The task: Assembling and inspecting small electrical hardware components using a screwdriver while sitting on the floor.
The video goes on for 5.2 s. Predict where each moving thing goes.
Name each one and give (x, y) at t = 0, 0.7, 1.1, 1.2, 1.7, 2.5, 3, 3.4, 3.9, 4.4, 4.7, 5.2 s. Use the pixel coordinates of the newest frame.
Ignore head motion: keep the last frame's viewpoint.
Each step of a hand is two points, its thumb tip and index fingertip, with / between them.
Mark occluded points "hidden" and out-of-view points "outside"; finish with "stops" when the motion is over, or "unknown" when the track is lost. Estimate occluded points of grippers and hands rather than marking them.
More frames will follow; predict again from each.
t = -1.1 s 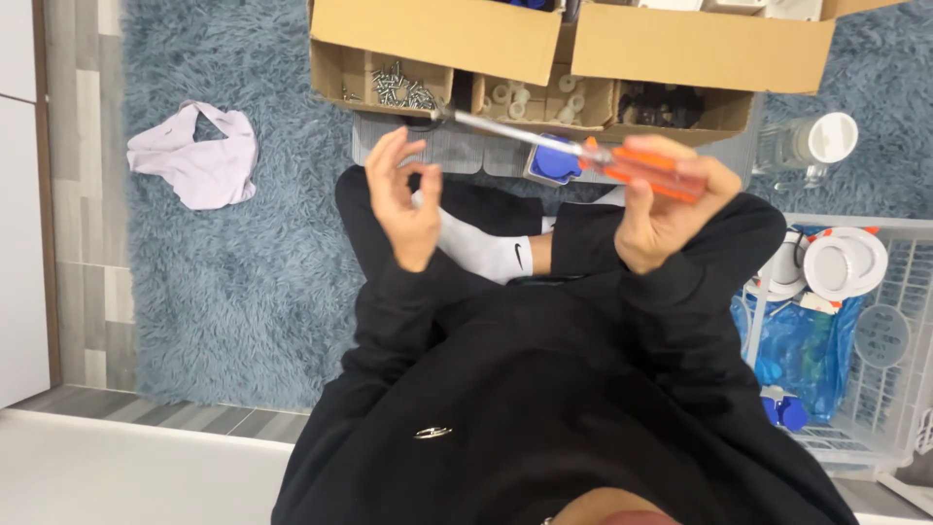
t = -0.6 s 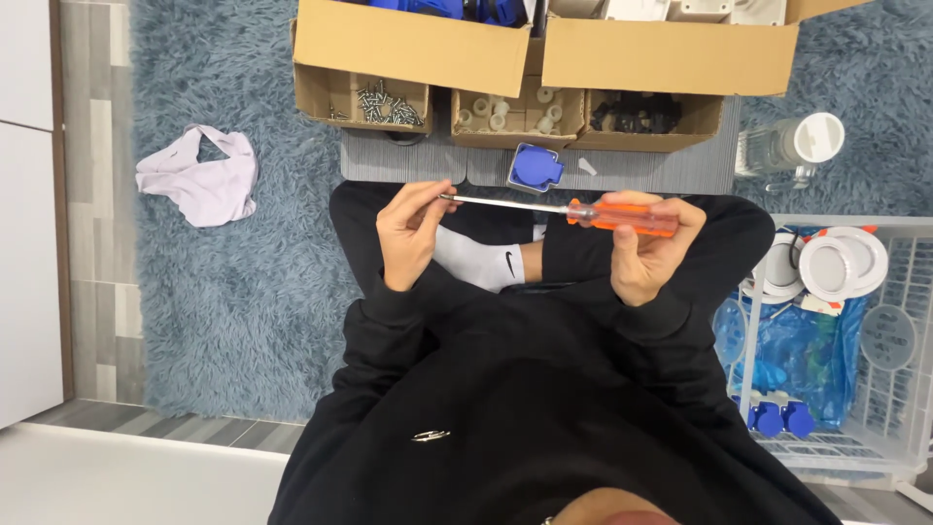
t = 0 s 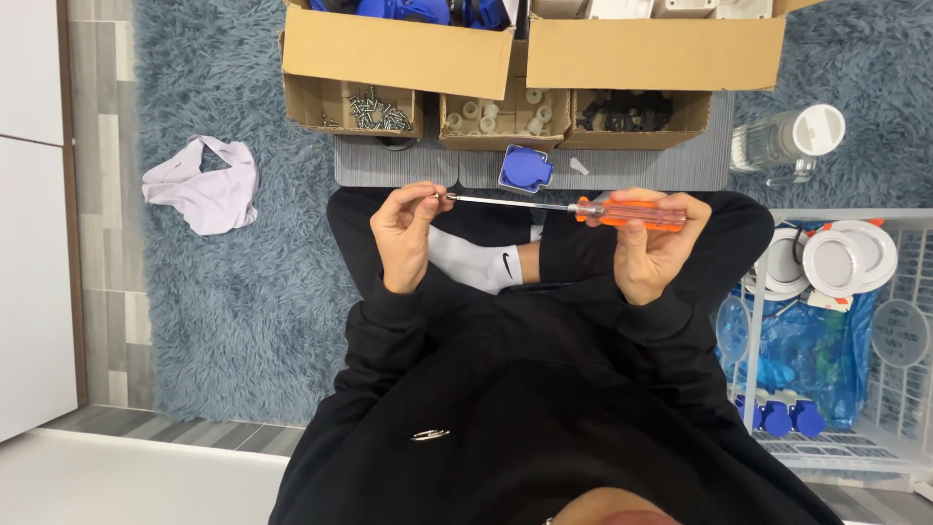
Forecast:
orange-handled screwdriver: (579, 210) (578, 214) (601, 207) (612, 208) (640, 212) (644, 212) (636, 205) (648, 208) (631, 183) (594, 166) (585, 167) (587, 165)
small metal screw: (442, 195) (453, 197) (479, 211) (473, 223) (498, 237) (499, 234) (494, 226) (528, 228) (533, 192) (527, 183) (523, 185) hidden
left hand: (434, 197)/(436, 187) (443, 197)/(449, 190) (470, 212)/(474, 205) (488, 248)/(491, 206) (555, 428)/(585, 424) (510, 437)/(530, 436) (494, 481)/(578, 461) (528, 391)/(533, 364) (552, 206)/(526, 170) (549, 187)/(533, 163) stops
right hand: (638, 219)/(665, 208) (632, 227)/(666, 215) (657, 211)/(702, 180) (677, 205)/(724, 170) (711, 203)/(743, 169) (714, 205)/(756, 164) (703, 196)/(761, 153) (707, 203)/(798, 163) (674, 184)/(742, 165) (614, 179)/(658, 133) (581, 172)/(631, 133) (570, 154)/(609, 107)

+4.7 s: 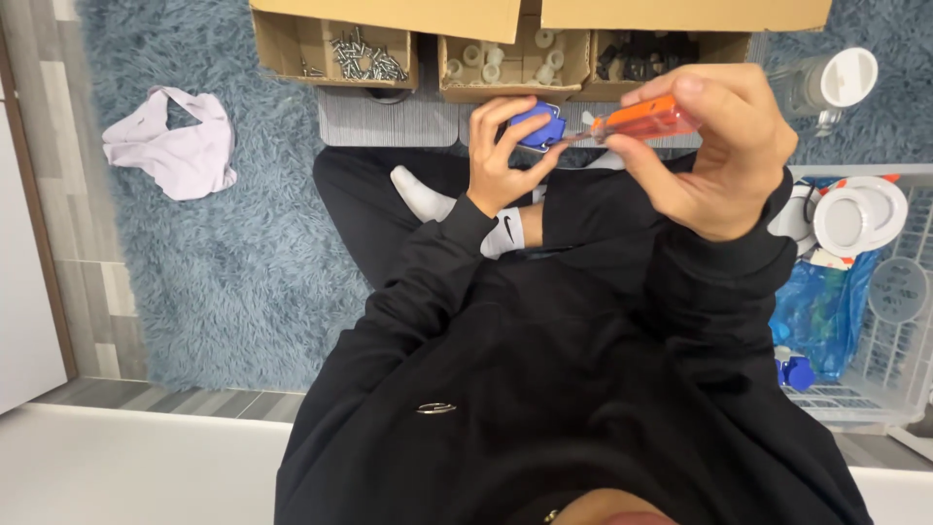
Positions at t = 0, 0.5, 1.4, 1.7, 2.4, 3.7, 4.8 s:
orange-handled screwdriver: (618, 124) (619, 122) (631, 121) (623, 129) (631, 121) (609, 127) (603, 141)
right hand: (610, 130)/(683, 83) (597, 108)/(655, 51) (575, 101)/(664, 43) (654, 143)/(655, 40) (587, 93)/(673, 53) (615, 132)/(615, 54) (614, 162)/(597, 115)

